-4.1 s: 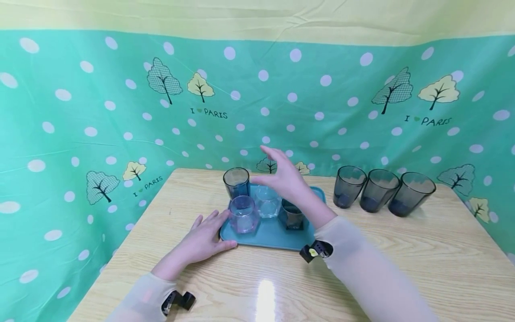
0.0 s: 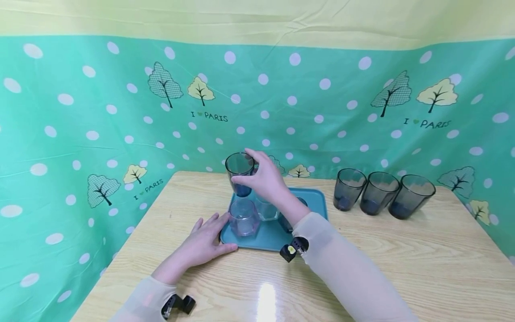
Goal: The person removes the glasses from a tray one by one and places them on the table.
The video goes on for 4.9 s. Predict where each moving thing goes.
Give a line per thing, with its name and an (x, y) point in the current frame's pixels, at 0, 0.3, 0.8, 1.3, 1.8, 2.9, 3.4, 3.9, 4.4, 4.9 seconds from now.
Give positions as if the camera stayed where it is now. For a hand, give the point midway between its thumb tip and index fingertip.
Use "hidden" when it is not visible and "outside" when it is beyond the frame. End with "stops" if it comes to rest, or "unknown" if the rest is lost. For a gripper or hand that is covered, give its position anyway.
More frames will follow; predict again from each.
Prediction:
tall smoky glass: (241, 174) (244, 167) (265, 159) (299, 163) (343, 173) (407, 199) (434, 208) (445, 207) (445, 202) (437, 201)
right hand: (235, 162) (240, 155) (263, 145) (298, 147) (346, 156) (421, 183) (452, 193) (467, 193) (469, 191) (461, 189)

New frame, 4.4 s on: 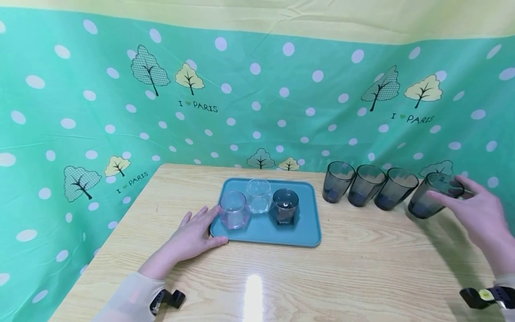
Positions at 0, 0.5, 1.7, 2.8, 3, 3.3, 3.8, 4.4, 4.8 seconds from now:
right hand: (450, 184) (442, 182) (439, 181) (418, 151) (403, 151) (383, 152) (347, 157) (306, 174) (288, 190)

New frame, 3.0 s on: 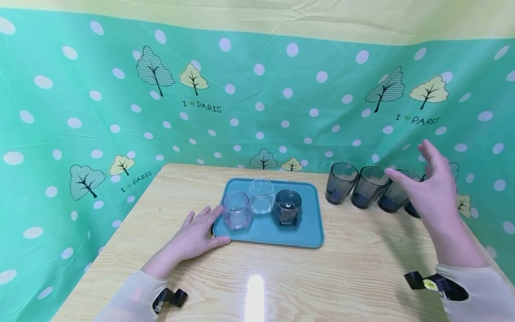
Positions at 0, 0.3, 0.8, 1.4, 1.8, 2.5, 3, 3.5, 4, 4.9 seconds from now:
short dark faceted glass: (287, 207) (287, 207) (287, 207) (287, 207) (287, 207) (287, 207) (287, 207) (287, 207) (291, 204) (330, 203)
right hand: (408, 152) (387, 153) (351, 158) (309, 175) (290, 191) (284, 200) (285, 201) (285, 201) (290, 199) (330, 196)

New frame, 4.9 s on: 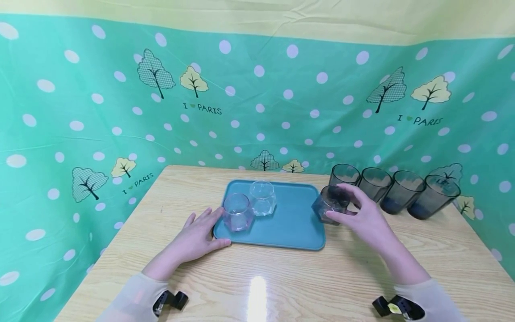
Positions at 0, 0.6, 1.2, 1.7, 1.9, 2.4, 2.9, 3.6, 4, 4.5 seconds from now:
short dark faceted glass: (331, 205) (343, 207) (343, 211) stops
right hand: (331, 197) (343, 201) (343, 204) (345, 203) (345, 204) (349, 199) (338, 185) (288, 184) (273, 183) (263, 188)

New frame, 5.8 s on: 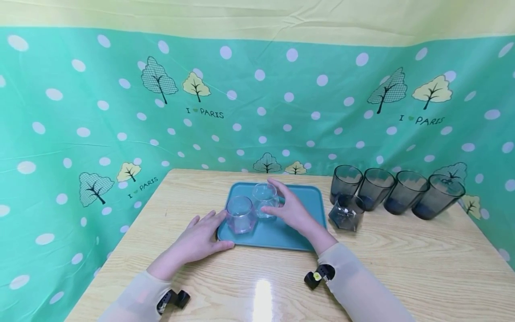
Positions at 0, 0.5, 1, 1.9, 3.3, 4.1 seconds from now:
short clear faceted glass: (265, 200) (265, 200) (266, 201) (273, 195) (343, 189) (388, 196)
right hand: (261, 194) (261, 194) (262, 194) (269, 189) (345, 182) (394, 188)

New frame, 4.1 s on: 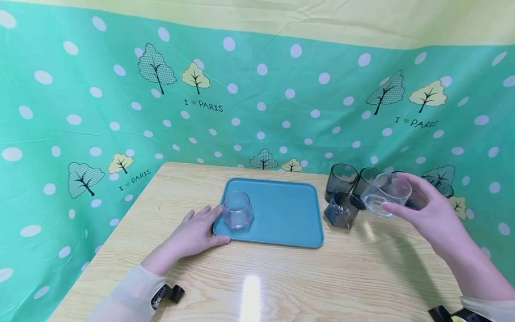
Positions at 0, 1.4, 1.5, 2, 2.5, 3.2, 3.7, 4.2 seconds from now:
short clear faceted glass: (385, 195) (378, 215) stops
right hand: (391, 187) (384, 207) (382, 208) (381, 209) (382, 209) (369, 184) (326, 180) (288, 184)

